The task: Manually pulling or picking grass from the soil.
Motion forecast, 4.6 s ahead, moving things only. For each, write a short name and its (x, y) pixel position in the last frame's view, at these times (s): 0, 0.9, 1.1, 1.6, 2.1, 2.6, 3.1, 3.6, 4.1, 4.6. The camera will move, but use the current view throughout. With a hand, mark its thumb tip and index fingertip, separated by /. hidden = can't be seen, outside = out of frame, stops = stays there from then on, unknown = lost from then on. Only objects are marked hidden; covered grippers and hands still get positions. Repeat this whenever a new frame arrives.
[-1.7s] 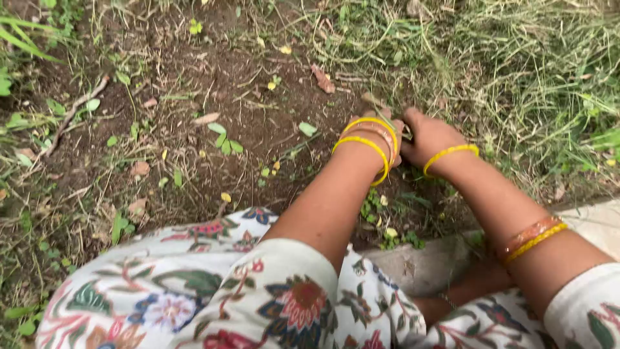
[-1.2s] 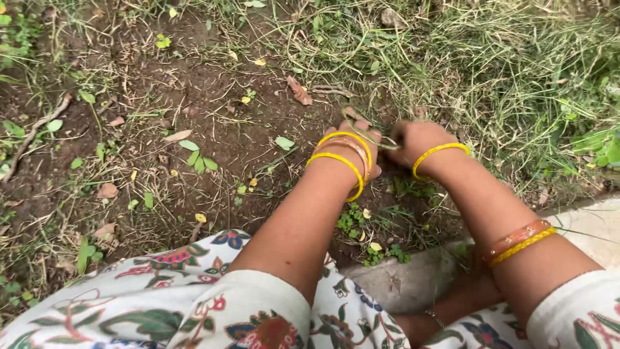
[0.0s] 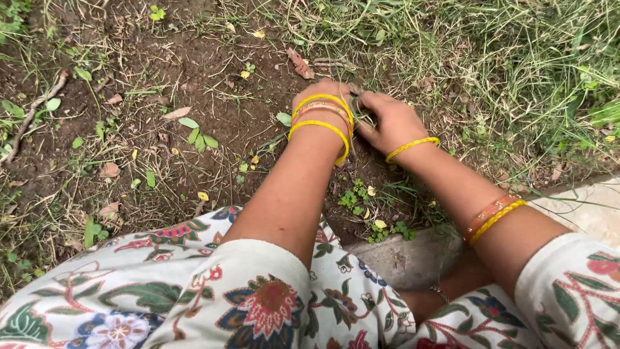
tuft of grass blades: (355, 109) (358, 112) (360, 117) (364, 108) (394, 141) (386, 132) (399, 97) (425, 82) (398, 78) (504, 74)
left hand: (340, 108)/(336, 99) (338, 156)/(334, 120) (337, 133)/(334, 111) (344, 123)/(337, 106) (362, 135)/(362, 124) (361, 151)/(364, 139) (357, 155)/(364, 143) (355, 148)/(360, 137) (376, 73)/(366, 50) (377, 95)/(364, 73)
right hand: (357, 124)/(361, 105) (357, 128)/(358, 109) (356, 132)/(356, 110) (360, 109)/(364, 100) (384, 169)/(387, 131) (389, 162)/(398, 151) (405, 107)/(405, 74) (437, 104)/(440, 66) (370, 128)/(364, 95) (520, 108)/(512, 73)

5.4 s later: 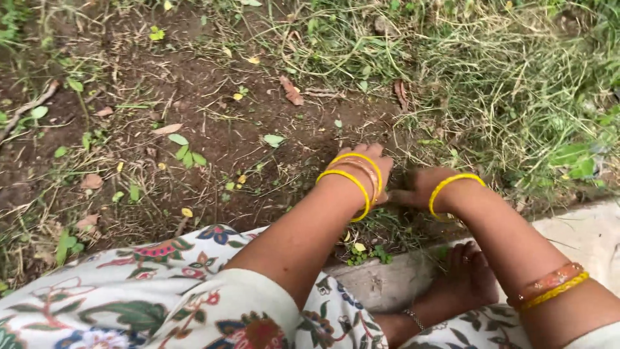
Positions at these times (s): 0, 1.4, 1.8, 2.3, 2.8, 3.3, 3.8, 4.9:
left hand: (382, 198)/(381, 169) (369, 198)/(366, 187) (368, 198)/(367, 188) (369, 200)/(368, 189) (371, 199)/(366, 187) (375, 201)/(368, 186) (372, 201)/(368, 186) (373, 190)/(369, 176)
right hand: (395, 194)/(413, 168) (393, 214)/(407, 206) (389, 199)/(399, 197) (386, 191)/(388, 198) (386, 204)/(402, 203) (395, 208)/(401, 196) (393, 202)/(396, 196) (384, 181)/(392, 167)

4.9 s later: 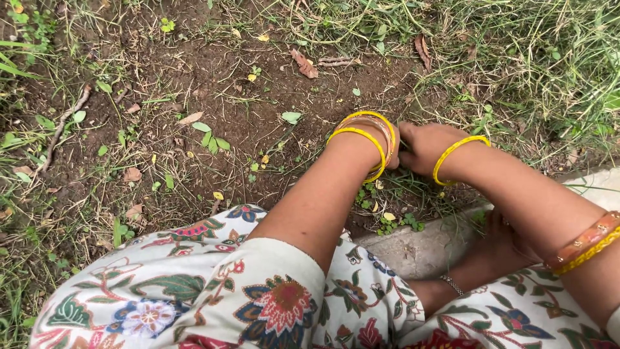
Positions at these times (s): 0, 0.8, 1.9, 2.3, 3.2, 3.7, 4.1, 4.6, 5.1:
left hand: (387, 164)/(383, 151) (379, 169)/(380, 152) (365, 142)/(365, 134) (370, 139)/(368, 130) (365, 158)/(364, 153) (383, 122)/(395, 102) (399, 151)/(405, 114) (398, 156)/(402, 121) (397, 155)/(402, 120)
right hand: (399, 154)/(408, 139) (397, 162)/(411, 154) (400, 146)/(406, 159) (409, 116)/(407, 132) (400, 151)/(404, 143) (404, 151)/(409, 143) (408, 177)/(422, 171) (431, 179)/(439, 174) (425, 181)/(428, 180)

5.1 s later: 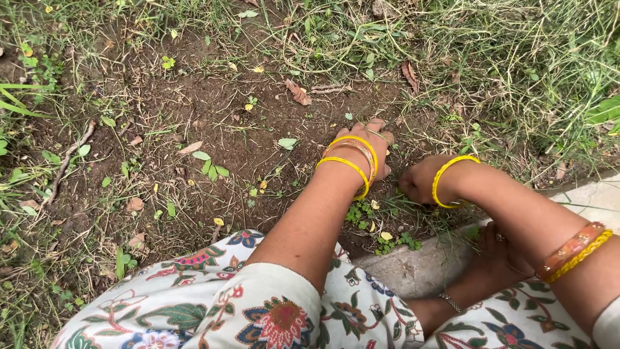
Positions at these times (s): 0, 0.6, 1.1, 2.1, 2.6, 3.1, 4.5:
left hand: (385, 174)/(389, 140) (376, 163)/(377, 116) (381, 123)/(380, 63) (383, 150)/(383, 142) (387, 170)/(387, 156) (386, 160)/(387, 153) (388, 167)/(388, 156)
right hand: (415, 197)/(418, 196) (399, 154)/(392, 118) (390, 160)/(390, 140) (398, 157)/(406, 140) (398, 168)/(406, 151) (401, 173)/(409, 158) (411, 143)/(417, 135)

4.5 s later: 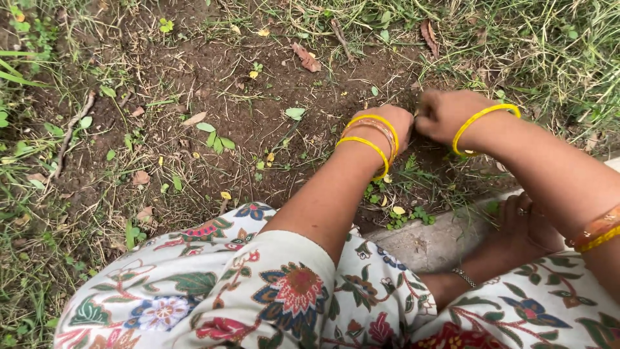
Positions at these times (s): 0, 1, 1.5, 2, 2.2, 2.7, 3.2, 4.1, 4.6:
left hand: (397, 144)/(396, 133) (391, 144)/(391, 135) (391, 139)/(393, 132) (389, 139)/(392, 131) (391, 137)/(394, 127) (395, 132)/(394, 84) (406, 136)/(407, 104) (404, 137)/(402, 107) (402, 139)/(400, 114)
right hand: (421, 119)/(427, 111) (419, 157)/(431, 153) (404, 146)/(417, 148) (404, 149)/(417, 149) (404, 142)/(415, 143) (417, 125)/(437, 99) (423, 121)/(437, 100) (410, 108)/(420, 96) (419, 91)/(428, 95)

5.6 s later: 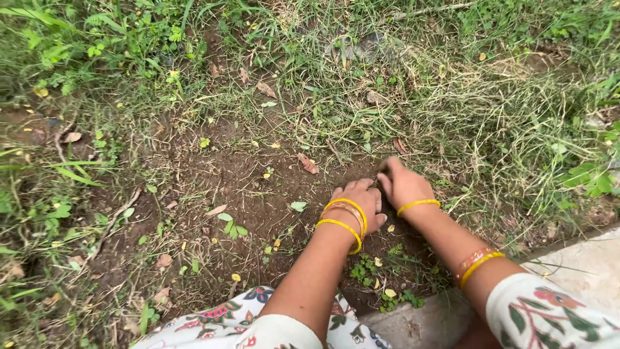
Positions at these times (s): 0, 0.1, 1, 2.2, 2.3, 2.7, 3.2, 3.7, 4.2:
bunch of dry grass strands: hidden hidden (384, 149) (416, 166) (407, 180) (398, 196) (410, 161) (382, 173) (430, 152)
left hand: (382, 222)/(373, 209) (382, 223)/(374, 207) (375, 232)/(372, 195) (376, 234)/(366, 199) (381, 231)/(369, 189) (397, 201)/(398, 181) (342, 158)/(332, 143) (375, 195)/(363, 164) (374, 221)/(359, 188)
right hand: (379, 177)/(384, 168) (381, 171)/(389, 157) (378, 159)/(383, 159) (416, 178)/(420, 169) (409, 182)/(411, 174) (404, 201)/(405, 191) (431, 161)/(437, 149) (378, 213)/(371, 190) (417, 186)/(417, 159)

